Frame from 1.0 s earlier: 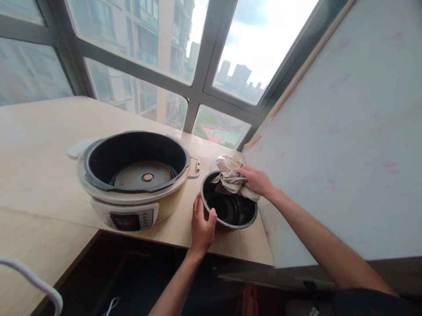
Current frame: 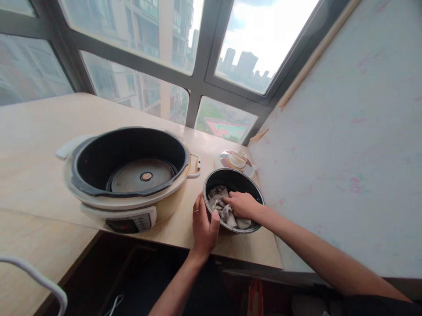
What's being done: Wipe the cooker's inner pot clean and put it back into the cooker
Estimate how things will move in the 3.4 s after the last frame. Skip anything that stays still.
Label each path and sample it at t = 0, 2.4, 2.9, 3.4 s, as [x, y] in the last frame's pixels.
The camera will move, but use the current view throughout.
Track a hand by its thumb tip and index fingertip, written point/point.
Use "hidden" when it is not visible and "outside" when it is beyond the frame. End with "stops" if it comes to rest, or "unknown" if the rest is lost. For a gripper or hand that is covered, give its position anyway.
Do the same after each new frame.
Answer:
gold and black inner pot: [233, 202] [236, 203] [235, 197] [239, 187]
beige cleaning cloth: [226, 211] hidden [306, 229] [271, 246]
left hand: [212, 210]/[204, 193] [250, 235]/[250, 222] [238, 217]/[238, 218] [243, 187]/[242, 185]

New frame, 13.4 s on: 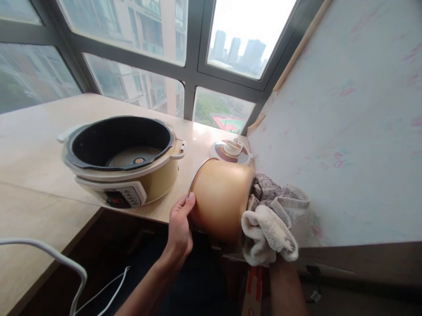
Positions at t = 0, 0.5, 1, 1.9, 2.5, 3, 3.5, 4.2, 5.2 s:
gold and black inner pot: [221, 200] [228, 189] [217, 183] [211, 179] [212, 186] [213, 188] [211, 187] [218, 192] [113, 91]
beige cleaning cloth: hidden hidden [264, 197] [249, 204] [252, 192] [256, 198] [255, 196] [227, 189] [227, 189]
left hand: [197, 193]/[198, 191] [204, 190]/[197, 212] [211, 199]/[214, 204] [205, 198]/[207, 202] [204, 209]/[203, 215] [203, 211]/[203, 218] [199, 213]/[202, 189] [211, 207]/[185, 181] [69, 144]/outside

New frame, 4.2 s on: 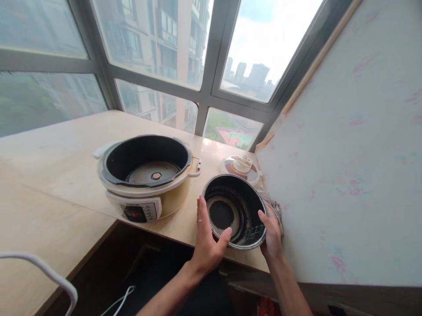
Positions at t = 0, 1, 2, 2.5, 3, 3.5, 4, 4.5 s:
gold and black inner pot: [233, 212] [189, 141] [120, 141] [137, 150] [139, 156] [146, 162] stops
left hand: [225, 227]/[201, 198] [142, 176]/[66, 98] [90, 154]/[57, 123] [105, 162]/[84, 131] [111, 165]/[92, 135] [116, 168]/[108, 143] [116, 169]/[115, 148] [115, 169]/[120, 151]
right hand: [259, 209]/[258, 195] [251, 150]/[262, 124] [158, 136]/[172, 120] [166, 151]/[172, 132] unknown

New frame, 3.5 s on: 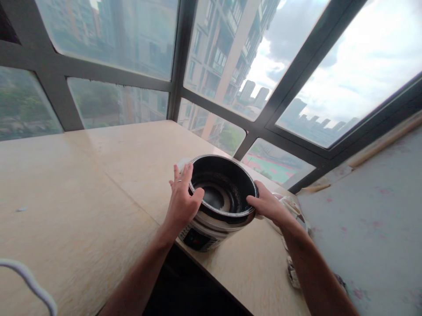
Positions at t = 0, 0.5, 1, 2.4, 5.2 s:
gold and black inner pot: [221, 189] [219, 189] [217, 188] [218, 187] [252, 195]
electric cooker body: [213, 215] [213, 215] [213, 215] [217, 204] [253, 207]
left hand: [199, 189]/[195, 163] [197, 190]/[197, 168] [197, 190]/[202, 172] unknown
right hand: [248, 197]/[247, 190] [248, 198]/[248, 191] [248, 198]/[244, 184] [267, 200]/[255, 193] [310, 214]/[290, 205]

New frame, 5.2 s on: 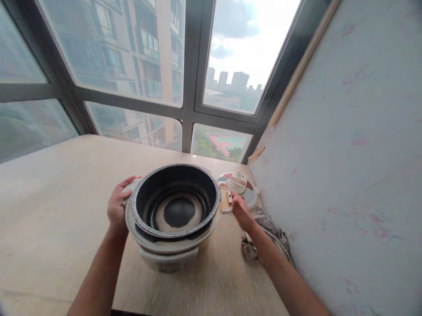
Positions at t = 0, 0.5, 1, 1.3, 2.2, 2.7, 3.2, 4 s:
electric cooker body: [174, 219] [174, 219] [172, 219] [173, 220] [176, 222] [171, 233] stops
round cooker lid with knob: [238, 189] [238, 192] [237, 192] [237, 185] [217, 154] [184, 177] [182, 187] [182, 196]
left hand: [133, 189]/[134, 179] [133, 190]/[135, 179] [129, 190]/[134, 179] [129, 191]/[134, 179] [129, 193]/[133, 180] [126, 194]/[133, 180] stops
right hand: [235, 196]/[224, 190] [230, 182]/[233, 180] [230, 181]/[235, 178] [231, 175]/[237, 173] [208, 134]/[218, 145] [173, 154]/[186, 160] [168, 165]/[184, 164] [165, 176]/[181, 174]

